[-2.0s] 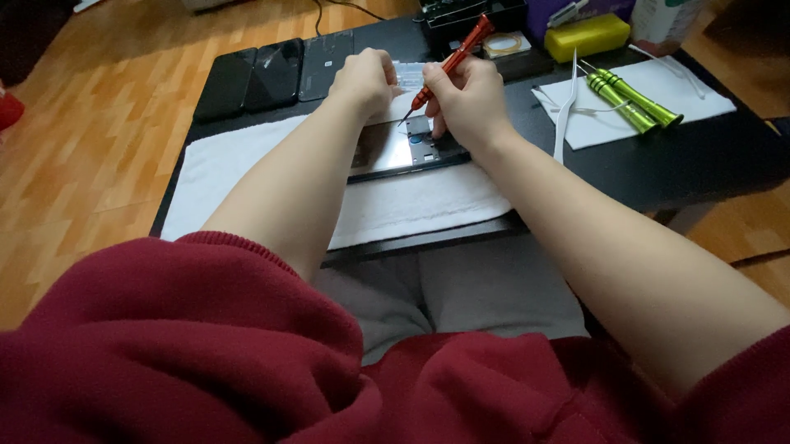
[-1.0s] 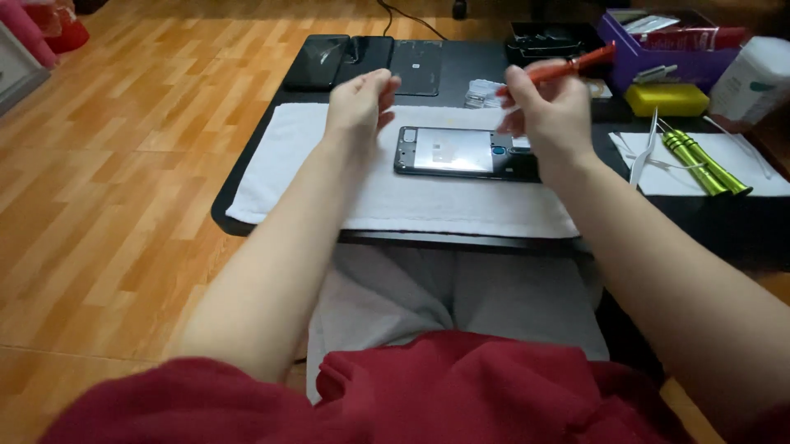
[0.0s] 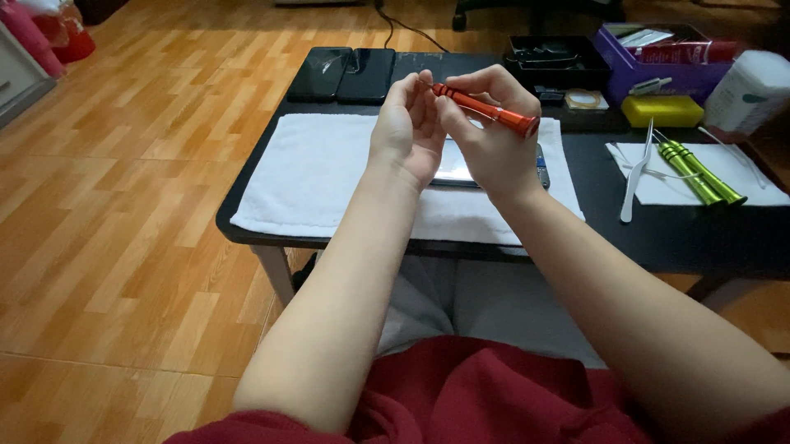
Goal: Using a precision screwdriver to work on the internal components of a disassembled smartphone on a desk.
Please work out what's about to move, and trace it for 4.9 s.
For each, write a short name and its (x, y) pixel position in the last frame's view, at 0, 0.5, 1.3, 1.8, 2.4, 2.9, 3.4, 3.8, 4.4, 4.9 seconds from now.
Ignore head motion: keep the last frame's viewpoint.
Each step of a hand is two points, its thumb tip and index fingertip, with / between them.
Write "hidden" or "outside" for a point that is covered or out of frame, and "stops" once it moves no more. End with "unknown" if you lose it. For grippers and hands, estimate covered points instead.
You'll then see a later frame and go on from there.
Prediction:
red precision screwdriver: (481, 107) (487, 98) (492, 99) (500, 47) (434, 61) (425, 66) (430, 68) (425, 69) (420, 68) (432, 75)
left hand: (417, 77)/(428, 75) (422, 72)/(436, 68) (422, 73)/(435, 69) (417, 89)/(423, 90) (412, 125)/(415, 128) (391, 142)/(421, 136) (393, 136)/(418, 136) (394, 135)/(419, 136) (365, 120)/(386, 107) (368, 123)/(385, 104)
right hand: (435, 98)/(445, 86) (444, 88)/(451, 77) (450, 89)/(459, 81) (453, 55)/(454, 67) (418, 90)/(426, 93) (411, 98)/(420, 97) (414, 101)/(420, 97) (413, 107)/(418, 103) (400, 80)/(431, 110) (399, 99)/(409, 97)

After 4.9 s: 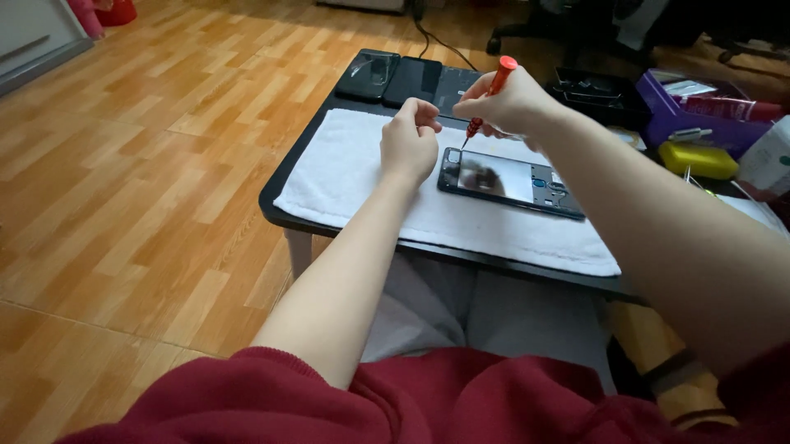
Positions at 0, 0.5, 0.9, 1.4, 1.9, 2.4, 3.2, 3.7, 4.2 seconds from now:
red precision screwdriver: (490, 95) (478, 83) (485, 88) (486, 84) (484, 86) (481, 84) (492, 91) stops
right hand: (454, 113)/(463, 112) (464, 102)/(463, 99) (467, 98)/(479, 108) (477, 95)/(470, 87) (467, 89)/(481, 109) (471, 96)/(467, 97) (467, 105)/(470, 110) (463, 100)/(470, 100) (470, 94)/(486, 109)

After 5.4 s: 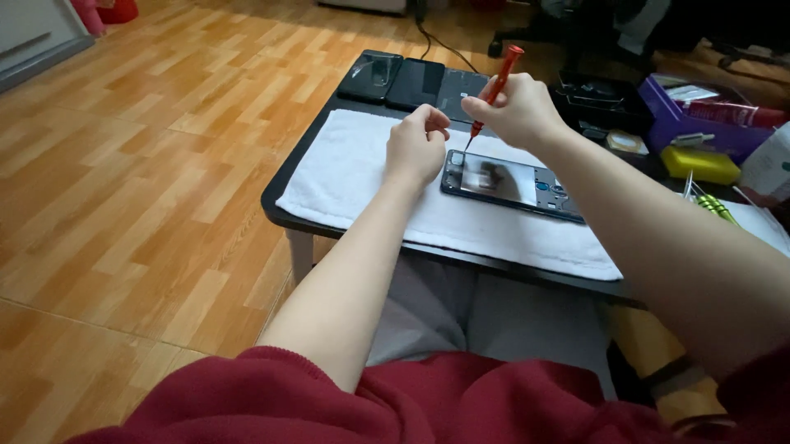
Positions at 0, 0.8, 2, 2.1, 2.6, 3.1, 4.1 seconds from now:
red precision screwdriver: (494, 91) (484, 91) (488, 93) (491, 92) (487, 96) (655, 148) (629, 165)
left hand: (430, 132)/(448, 127) (431, 134)/(448, 128) (433, 134)/(449, 130) (432, 135)/(449, 129) (433, 135)/(450, 130) (468, 137)/(481, 141) (523, 136)/(522, 138)
right hand: (463, 99)/(477, 116) (466, 95)/(487, 110) (453, 97)/(486, 123) (460, 111)/(476, 125) (470, 119)/(481, 127) (633, 131)/(630, 145) (613, 147)/(611, 165)

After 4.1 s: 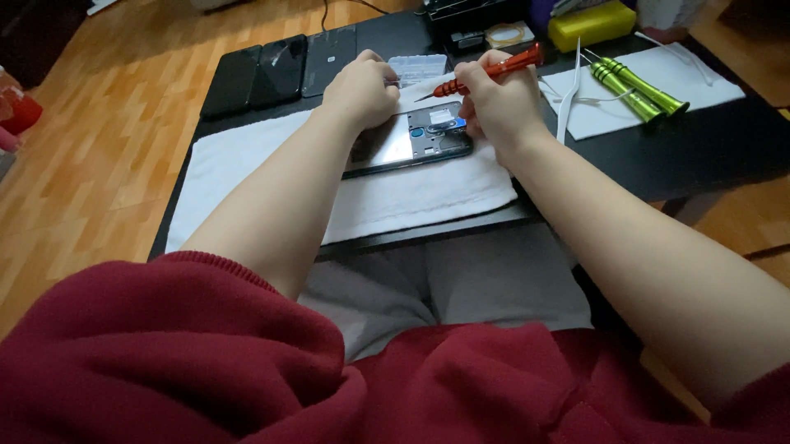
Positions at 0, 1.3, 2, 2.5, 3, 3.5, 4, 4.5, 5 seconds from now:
red precision screwdriver: (484, 76) (486, 77) (482, 80) (450, 28) (434, 37) (433, 42) (432, 41) (413, 32) (399, 34)
left hand: (389, 85)/(396, 85) (376, 88)/(386, 85) (376, 106)/(375, 103) (389, 120)/(388, 87) (392, 119)/(388, 80) (391, 120)/(390, 84) (390, 120)/(388, 84) (403, 114)/(408, 88) (382, 113)/(402, 95)
right hand: (459, 64)/(466, 84) (460, 69)/(468, 90) (458, 74)/(461, 83) (422, 30)/(430, 51) (406, 44)/(416, 56) (410, 51)/(416, 60) (408, 53)/(415, 61) (403, 64)/(407, 62) (390, 65)/(396, 62)

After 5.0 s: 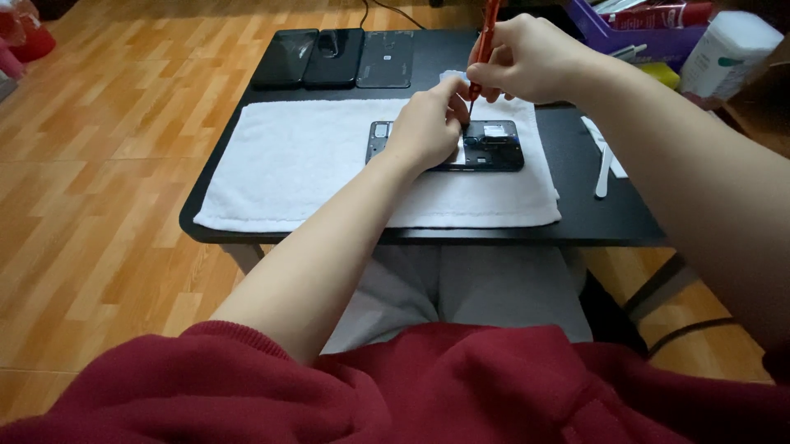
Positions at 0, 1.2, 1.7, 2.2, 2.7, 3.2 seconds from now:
left hand: (447, 117)/(469, 104) (446, 118)/(467, 98) (444, 118)/(464, 102) (436, 114)/(448, 109) (441, 115)/(454, 127) (443, 113)/(456, 127)
right hand: (470, 73)/(473, 73) (464, 78)/(469, 80) (464, 81)/(467, 84) (463, 71)/(488, 89) (459, 78)/(459, 77) (473, 58)/(475, 66)

